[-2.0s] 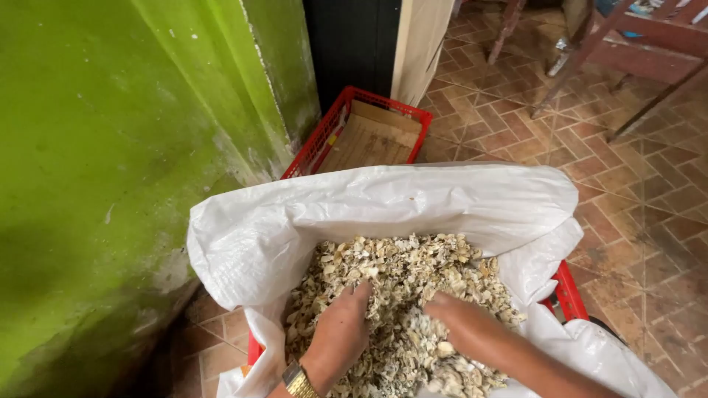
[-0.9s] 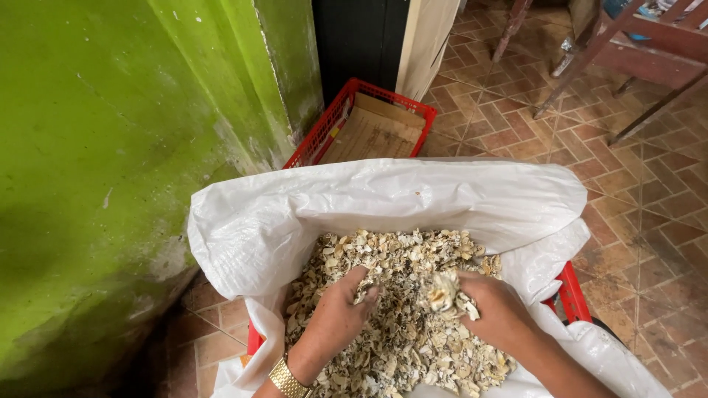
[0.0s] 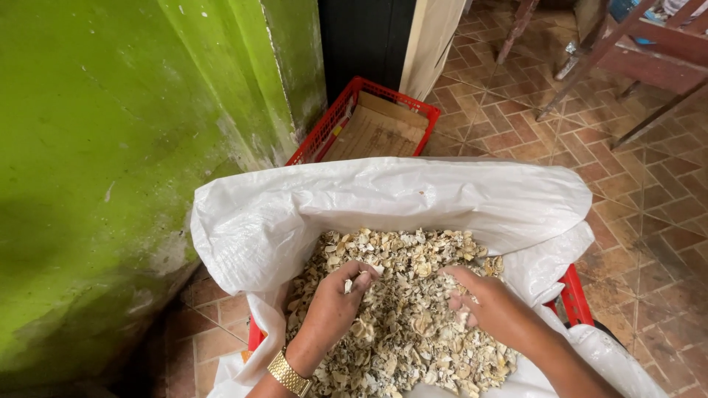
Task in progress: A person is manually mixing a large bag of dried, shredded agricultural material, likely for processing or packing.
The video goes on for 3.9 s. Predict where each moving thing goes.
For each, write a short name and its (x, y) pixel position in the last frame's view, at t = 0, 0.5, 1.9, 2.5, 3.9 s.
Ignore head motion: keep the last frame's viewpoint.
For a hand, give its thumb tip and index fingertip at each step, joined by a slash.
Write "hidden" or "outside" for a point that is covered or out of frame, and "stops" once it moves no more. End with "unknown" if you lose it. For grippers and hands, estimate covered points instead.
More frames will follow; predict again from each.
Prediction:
left hand: (371, 276)/(380, 282) (359, 298)/(384, 279) (354, 343)/(376, 317) (385, 281)/(373, 292) (350, 291)/(359, 247)
right hand: (479, 311)/(440, 273) (472, 303)/(435, 275) (453, 314)/(432, 297) (459, 306)/(449, 296) (456, 300)/(440, 272)

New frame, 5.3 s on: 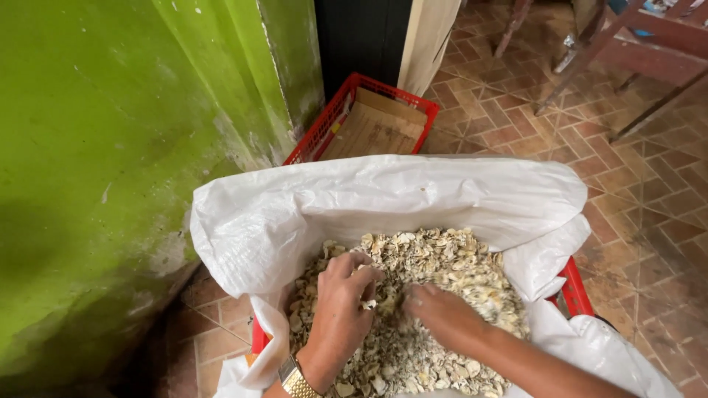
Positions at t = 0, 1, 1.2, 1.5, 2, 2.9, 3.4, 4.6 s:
left hand: (360, 296)/(379, 282) (401, 327)/(408, 332) (390, 329)/(399, 335) (416, 328)/(406, 328) (430, 335)/(411, 338) (410, 327)/(417, 341) (373, 298)/(363, 319) (370, 267)/(374, 274)
right hand: (407, 301)/(407, 292) (435, 286)/(436, 275) (445, 269)/(425, 292) (431, 299)/(435, 272) (425, 301)/(432, 277) (422, 311)/(422, 321) (437, 298)/(419, 294) outside

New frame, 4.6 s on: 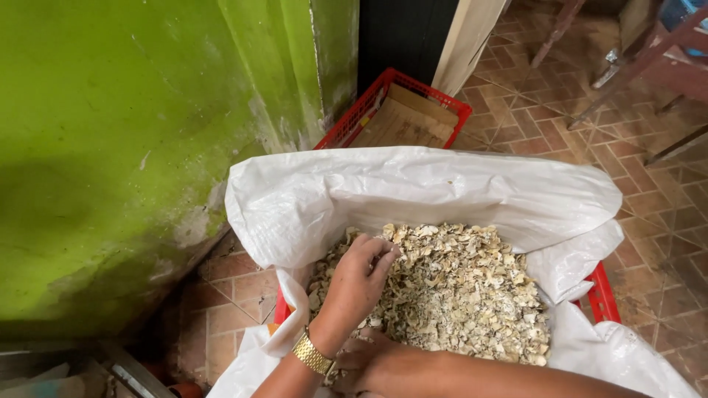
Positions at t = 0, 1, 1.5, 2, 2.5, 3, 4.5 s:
left hand: (395, 253)/(398, 261) (405, 294)/(397, 311) (425, 317)/(418, 315) (412, 293)/(398, 271) (392, 278)/(398, 292) (396, 283)/(396, 285) (377, 259)/(385, 241)
right hand: outside/(341, 397) (468, 301)/(442, 263) (438, 308)/(440, 259) (445, 300)/(439, 263) (439, 312)/(411, 290) (413, 320)/(415, 327) (446, 278)/(426, 244)

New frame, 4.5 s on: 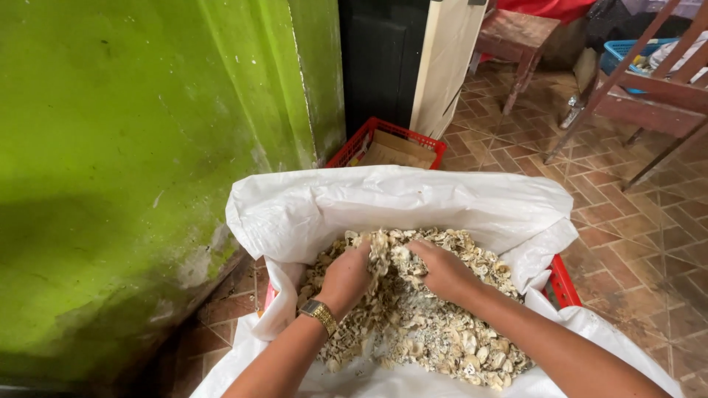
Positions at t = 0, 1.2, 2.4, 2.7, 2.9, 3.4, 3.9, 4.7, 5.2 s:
dried beige shredded flakes: (412, 298) (411, 303) (411, 322) (407, 322) (406, 319) (404, 321) (408, 334) (404, 315) (409, 329)
left hand: (363, 268)/(370, 251) (379, 261)/(362, 242) (400, 246)/(371, 257) (382, 239)/(378, 230) (381, 243)/(381, 240) (366, 248)/(362, 238) (409, 276)/(372, 251) (362, 246)/(363, 246) (403, 285)/(388, 250)
right hand: (424, 275)/(404, 246) (391, 319)/(398, 280) (379, 271)/(398, 246) (400, 270)/(409, 239) (401, 271)/(410, 243) (419, 278)/(405, 241) (402, 281)/(423, 237) (397, 310)/(394, 310) (412, 264)/(402, 256)

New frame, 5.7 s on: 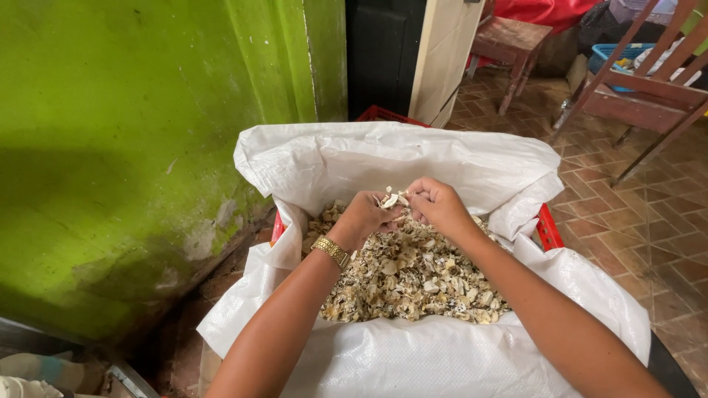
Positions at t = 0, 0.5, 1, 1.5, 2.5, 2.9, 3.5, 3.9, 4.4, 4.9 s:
left hand: (405, 206)/(398, 209) (391, 205)/(392, 205) (380, 221)/(369, 212) (391, 192)/(374, 204) (371, 203)/(375, 191) (372, 194)/(375, 202) (350, 198)/(365, 194) (371, 185)/(358, 182) (370, 212)/(362, 207) (401, 207)/(389, 226)
right hand: (410, 198)/(406, 194) (407, 202)/(402, 196) (442, 241)/(448, 238) (380, 201)/(408, 196) (419, 199)/(408, 180) (421, 181)/(425, 204) (414, 196)/(416, 199) (364, 317)/(347, 302) (424, 252)/(424, 220) (392, 228)/(412, 213)

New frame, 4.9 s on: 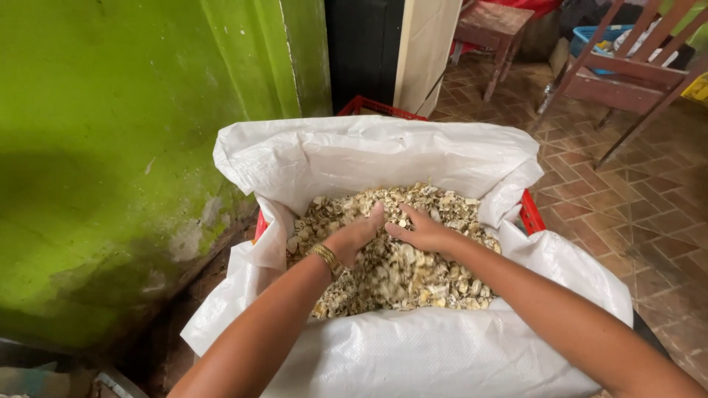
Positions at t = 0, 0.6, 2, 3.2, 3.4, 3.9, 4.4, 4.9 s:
left hand: (385, 200)/(375, 219) (395, 185)/(347, 183) (365, 166)/(364, 187) (363, 180)/(342, 187) (363, 178)/(338, 185) (357, 180)/(337, 185) (354, 192)/(335, 184) (345, 198)/(346, 191)
right hand: (377, 222)/(398, 205) (386, 207)/(395, 173) (362, 239)/(358, 185) (407, 202)/(396, 189) (398, 196)/(397, 190) (423, 199)/(410, 184) (425, 210)/(397, 187) (403, 276)/(377, 269)

